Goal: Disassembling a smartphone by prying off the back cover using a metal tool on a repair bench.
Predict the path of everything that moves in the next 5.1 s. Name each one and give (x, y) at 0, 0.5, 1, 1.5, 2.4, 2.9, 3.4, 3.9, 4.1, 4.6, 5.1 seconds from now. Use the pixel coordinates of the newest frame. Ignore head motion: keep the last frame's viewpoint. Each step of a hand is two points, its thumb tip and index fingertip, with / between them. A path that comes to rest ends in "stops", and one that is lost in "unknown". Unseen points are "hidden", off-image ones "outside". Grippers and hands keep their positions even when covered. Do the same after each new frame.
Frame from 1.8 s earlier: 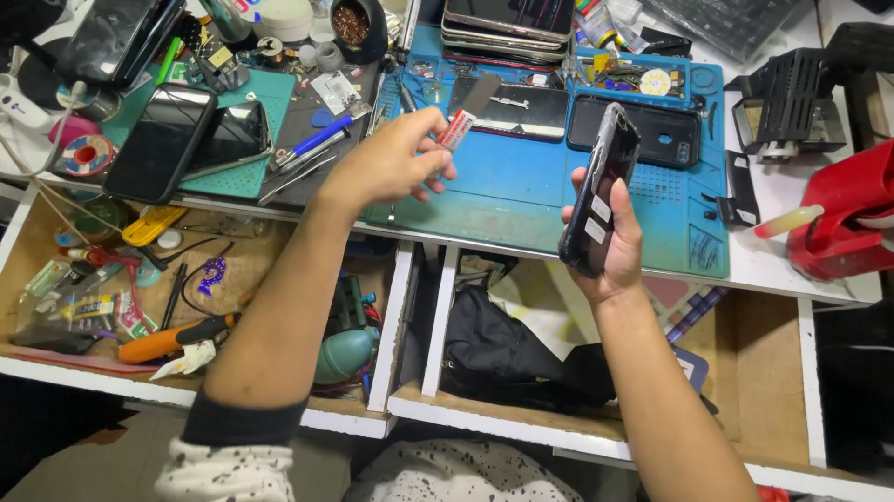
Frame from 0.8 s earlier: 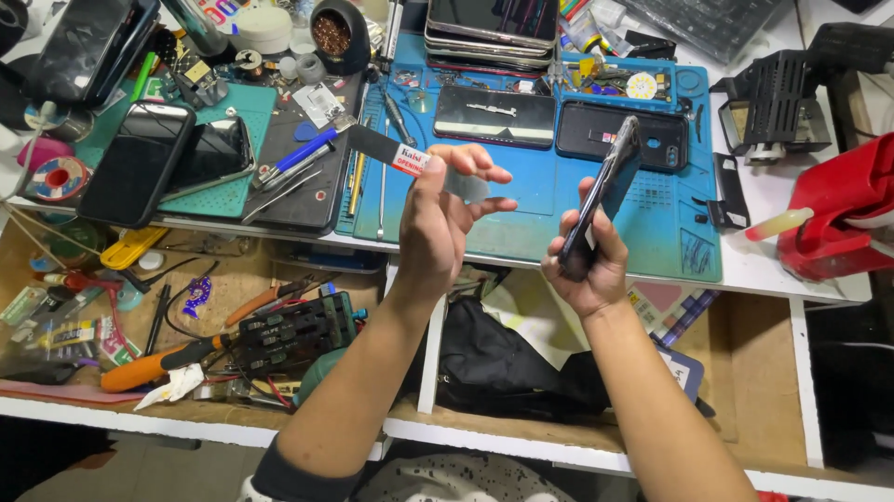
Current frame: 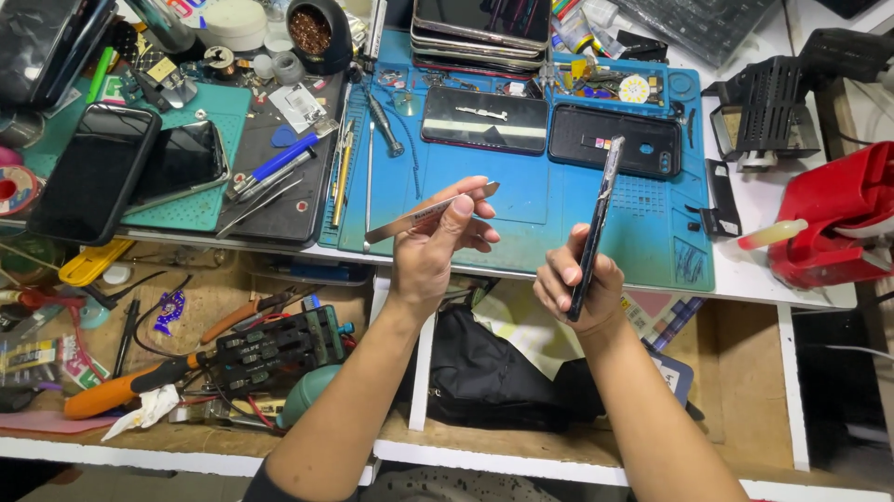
black Oppo smartphone with white stickers: (595, 229) (617, 199) (575, 194) (572, 241) (562, 245) (558, 252) (555, 253) (557, 253) (559, 254) (570, 245) (560, 240)
flat metal pry tool with red and white label: (432, 212) (455, 218) (500, 228) (436, 186) (502, 212) (506, 206) (510, 212) (511, 212) (513, 216) (528, 251) (514, 272)
left hand: (468, 200)/(481, 180) (481, 209)/(501, 231) (543, 254)/(494, 267) (458, 180)/(502, 186) (563, 199)/(553, 175) (564, 199)/(558, 178) (565, 201)/(560, 182) (563, 202)/(559, 187) (562, 204)/(558, 188) (561, 217)/(576, 211) (547, 225)/(553, 221)
right hand: (603, 262)/(583, 231) (629, 205)/(581, 173) (593, 203)/(584, 177) (605, 223)/(586, 202) (587, 218)/(567, 212) (580, 227)/(555, 221) (576, 228)/(554, 219) (578, 229)/(553, 221) (578, 225)/(551, 218) (569, 218)/(562, 213) (556, 218)/(555, 213)

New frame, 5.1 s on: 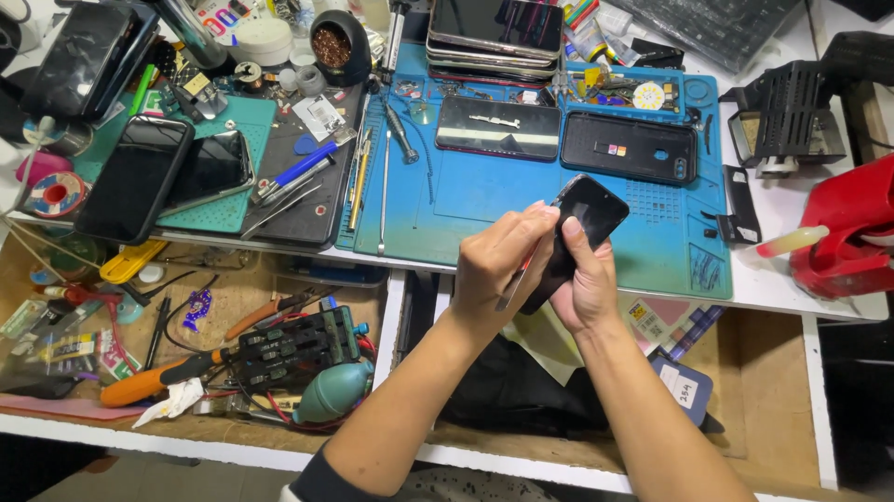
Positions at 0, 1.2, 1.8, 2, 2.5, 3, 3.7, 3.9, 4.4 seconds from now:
black Oppo smartphone with white stickers: (570, 240) (579, 239) (569, 237) (573, 236) (586, 233) (601, 221) (636, 228) (643, 223) (635, 220)
flat metal pry tool with red and white label: (521, 269) (506, 292) (512, 293) (513, 295) (508, 295) (516, 286) (529, 302) (543, 296) (529, 250)
left hand: (554, 224)/(560, 220) (532, 243)/(530, 237) (533, 238)/(538, 236) (534, 246)/(542, 246) (538, 252)/(543, 259) (550, 246)/(557, 254) (552, 269)/(572, 255) (567, 251)/(584, 244) (571, 234)/(569, 248)
right hand: (566, 219)/(565, 214) (588, 238)/(567, 235) (566, 227)/(561, 213) (583, 216)/(569, 211) (601, 210)/(591, 205) (596, 209)/(619, 193) (624, 231)/(618, 211) (629, 223)/(622, 204) (628, 217)/(615, 202)

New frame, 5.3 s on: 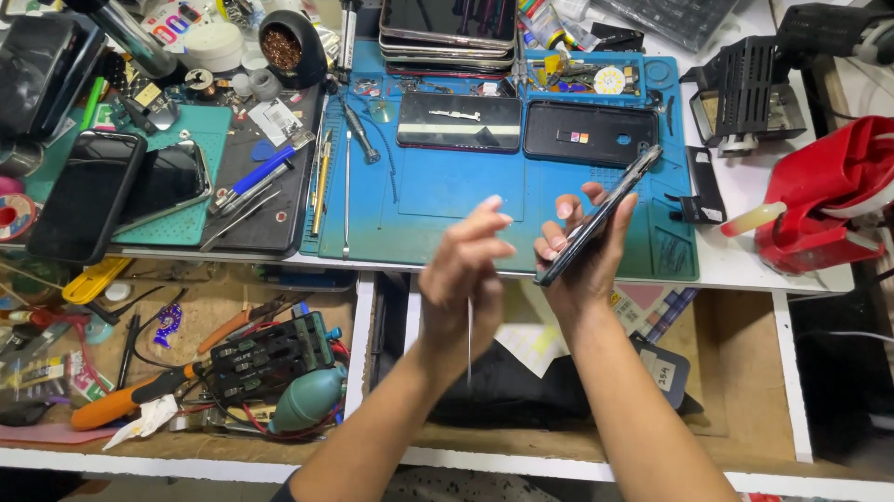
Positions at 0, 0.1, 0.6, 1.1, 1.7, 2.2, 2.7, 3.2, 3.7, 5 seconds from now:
black Oppo smartphone with white stickers: (598, 216) (594, 217) (571, 236) (573, 232) (587, 213) (576, 224) (552, 211) (552, 213) (547, 219) (581, 207)
flat metal pry tool with red and white label: (469, 318) (461, 292) (429, 200) stops
left hand: (491, 261)/(513, 255) (449, 219)/(455, 203) (422, 220)/(403, 182) (412, 214)/(442, 190) (552, 284)/(551, 265) (535, 296)/(538, 291) (516, 277)/(516, 266) (519, 283)/(516, 272) (501, 276)/(508, 277) (538, 280)/(543, 254)
right hand: (639, 201)/(592, 189) (633, 197)/(584, 188) (604, 212)/(557, 186) (609, 203)/(546, 180) (617, 196)/(586, 178) (608, 209)/(567, 171) (574, 199)/(541, 178) (574, 199)/(543, 178) (547, 203)/(560, 195) (601, 183)/(590, 195)

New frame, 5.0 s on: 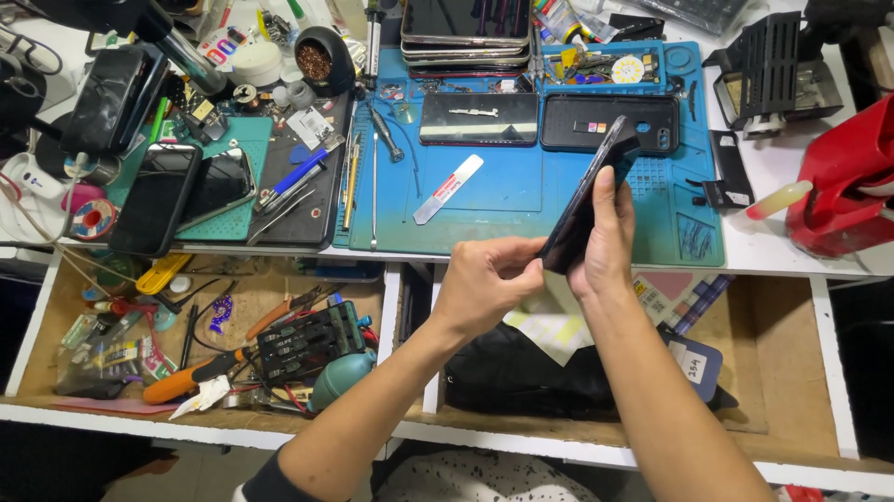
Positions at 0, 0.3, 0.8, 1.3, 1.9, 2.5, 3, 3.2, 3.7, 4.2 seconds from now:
black Oppo smartphone with white stickers: (587, 197) (596, 187) (604, 195) (607, 195) (613, 187) (586, 190) (583, 186) (578, 190) (581, 197) (584, 203)
flat metal pry tool with red and white label: (448, 188) (448, 188) (448, 188) (448, 188) (448, 188) (452, 186) (458, 154) (444, 159) (435, 217) (448, 224)
left hand: (543, 266)/(548, 241) (557, 268)/(567, 241) (562, 263)/(572, 234) (562, 258)/(576, 233) (562, 263)/(574, 241) (449, 208)/(437, 190) (456, 178)/(447, 192) (463, 178)/(462, 183) (459, 192)/(466, 182) (478, 211)/(488, 195)
right hand: (607, 173)/(599, 185) (582, 176)/(610, 163) (595, 174)/(613, 166) (597, 175)/(613, 168) (599, 172)/(629, 158) (611, 192)/(557, 153) (601, 182)/(560, 157) (599, 178)/(553, 166) (582, 198)/(558, 186) (598, 197)/(564, 179)

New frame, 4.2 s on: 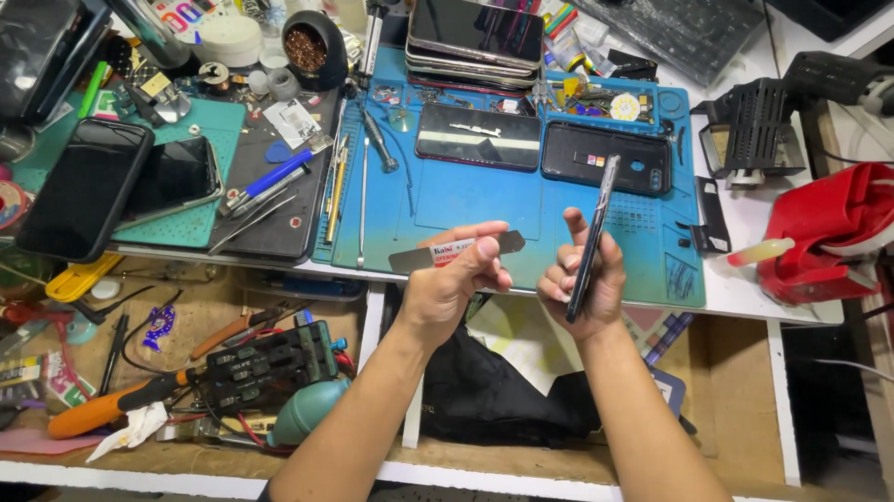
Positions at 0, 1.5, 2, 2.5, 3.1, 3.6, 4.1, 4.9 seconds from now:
black Oppo smartphone with white stickers: (592, 238) (598, 233) (595, 232) (595, 228) (587, 224) (582, 224) (577, 224) (589, 228)
flat metal pry tool with red and white label: (455, 251) (471, 262) (477, 264) (486, 276) (480, 262) (478, 263) (465, 239) (478, 260)
left hand: (495, 242)/(502, 224) (521, 256)/(520, 241) (519, 255)/(525, 249) (516, 255)/(525, 255) (515, 251)/(521, 244) (512, 244)/(519, 241) (506, 239)/(509, 233) (514, 252)/(517, 243)
right hand: (609, 235)/(572, 212) (588, 248)/(587, 223) (584, 248)/(583, 223) (572, 241)/(571, 216) (562, 233)/(557, 219) (556, 230)/(553, 219) (557, 232)/(551, 223) (575, 220)/(564, 212)

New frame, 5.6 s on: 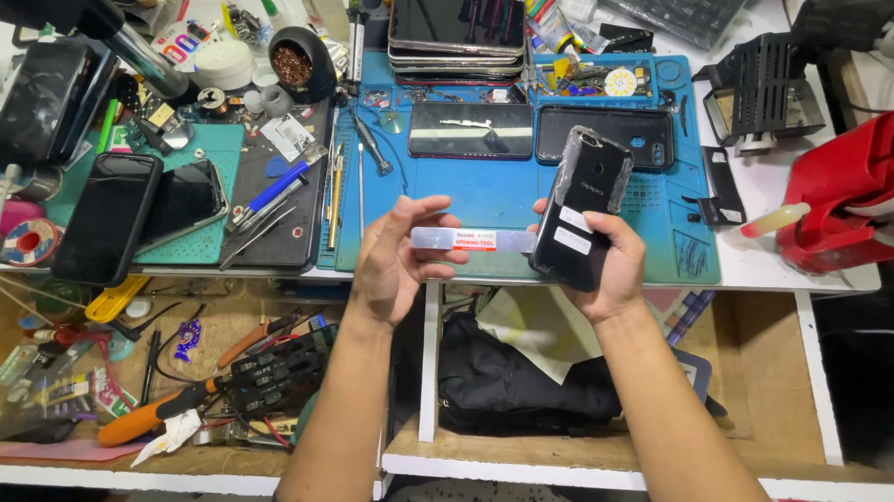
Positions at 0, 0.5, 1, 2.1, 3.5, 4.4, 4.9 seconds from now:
black Oppo smartphone with white stickers: (581, 209) (568, 212) (566, 214) (564, 222) (585, 216) (573, 211) (560, 222)
flat metal pry tool with red and white label: (474, 240) (498, 269) (505, 269) (504, 275) (503, 259) hidden hidden
left hand: (405, 196)/(448, 202) (503, 267)/(504, 289) (509, 267)/(494, 299) (512, 279)/(493, 306) (510, 263)/(506, 292) (498, 253)/(493, 281) (515, 290)/(506, 314)
right hand: (583, 213)/(548, 198) (605, 193)/(538, 197) (600, 191)/(533, 202) (623, 193)/(530, 206) (641, 203)/(556, 190) (624, 196)/(546, 192) (592, 195)/(525, 207)

